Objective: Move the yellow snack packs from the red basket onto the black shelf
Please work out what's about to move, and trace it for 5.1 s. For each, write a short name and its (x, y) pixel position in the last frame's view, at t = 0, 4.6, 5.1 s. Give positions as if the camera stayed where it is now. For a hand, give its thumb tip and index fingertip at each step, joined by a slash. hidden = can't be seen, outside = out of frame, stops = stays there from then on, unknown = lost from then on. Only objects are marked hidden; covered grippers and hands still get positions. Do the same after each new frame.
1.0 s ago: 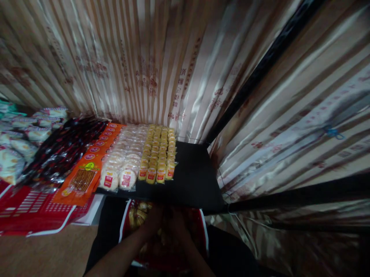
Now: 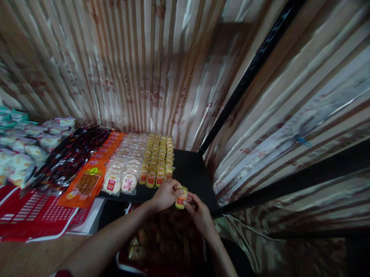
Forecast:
yellow snack pack with red label: (181, 198) (175, 144) (175, 144)
right hand: (184, 201)/(183, 194) (170, 222)/(164, 218) (174, 223)/(169, 213)

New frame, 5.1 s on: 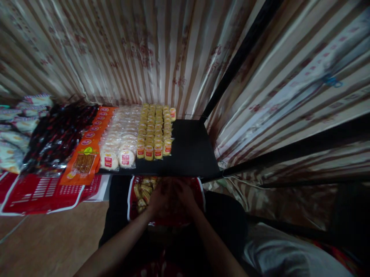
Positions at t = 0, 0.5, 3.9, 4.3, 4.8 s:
yellow snack pack with red label: hidden (169, 191) (173, 119) stops
left hand: (168, 191)/(167, 183) (165, 197)/(168, 189) (197, 153)/(196, 145) (185, 199)/(186, 189) (170, 181)/(173, 178)
right hand: (177, 188)/(172, 180) (177, 195)/(172, 186) (189, 149)/(185, 143) (180, 190)/(175, 185) unknown

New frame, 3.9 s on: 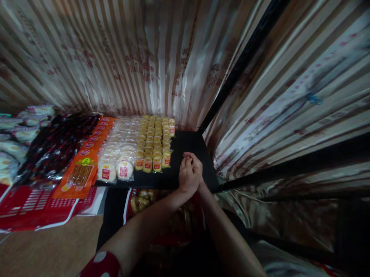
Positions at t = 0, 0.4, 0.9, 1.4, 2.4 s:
left hand: (196, 166)/(195, 158) (183, 215)/(184, 204) (169, 194)/(171, 191) (171, 196)/(170, 193) (164, 205)/(167, 196)
right hand: (188, 161)/(184, 155) (179, 204)/(173, 198) unknown

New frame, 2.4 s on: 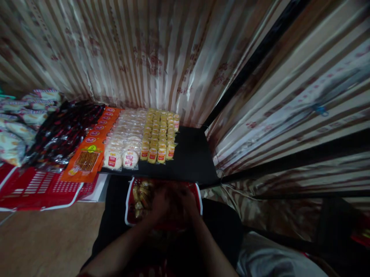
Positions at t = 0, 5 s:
left hand: (166, 194)/(168, 187) (151, 186)/(154, 182)

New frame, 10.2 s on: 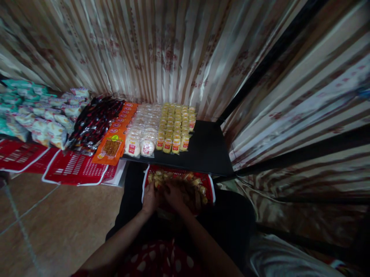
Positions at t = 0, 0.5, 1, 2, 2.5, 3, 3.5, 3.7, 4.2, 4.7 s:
yellow snack pack with red label: (158, 183) (178, 176) (195, 164) (195, 128) (193, 128) stops
left hand: (155, 192)/(154, 180) (175, 179)/(173, 176) (188, 171)/(189, 165) (205, 138)/(200, 132) unknown
right hand: (164, 189)/(164, 185) (183, 178)/(184, 167) (197, 168)/(196, 164) (197, 133)/(196, 129) (189, 139)/(187, 133) (195, 140)/(192, 134) (198, 157)/(195, 150) (187, 172)/(181, 168) (154, 181)/(150, 173) (157, 178)/(157, 173)

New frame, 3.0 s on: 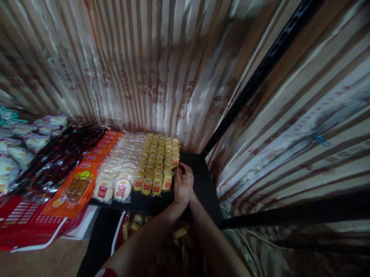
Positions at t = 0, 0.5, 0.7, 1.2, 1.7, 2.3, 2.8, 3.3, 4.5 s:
yellow snack pack with red label: hidden hidden hidden hidden hidden (157, 231) (164, 228) (170, 217) (177, 166)
left hand: (198, 168)/(194, 164) (182, 215)/(182, 199) (160, 235)/(168, 223) unknown
right hand: (177, 176)/(174, 168) (180, 201)/(177, 191) (166, 224)/(160, 217) (128, 232)/(124, 220) (132, 228)/(133, 220) (161, 224)/(165, 220) (173, 221)/(174, 219) (177, 217)/(175, 207) (181, 174)/(180, 171)

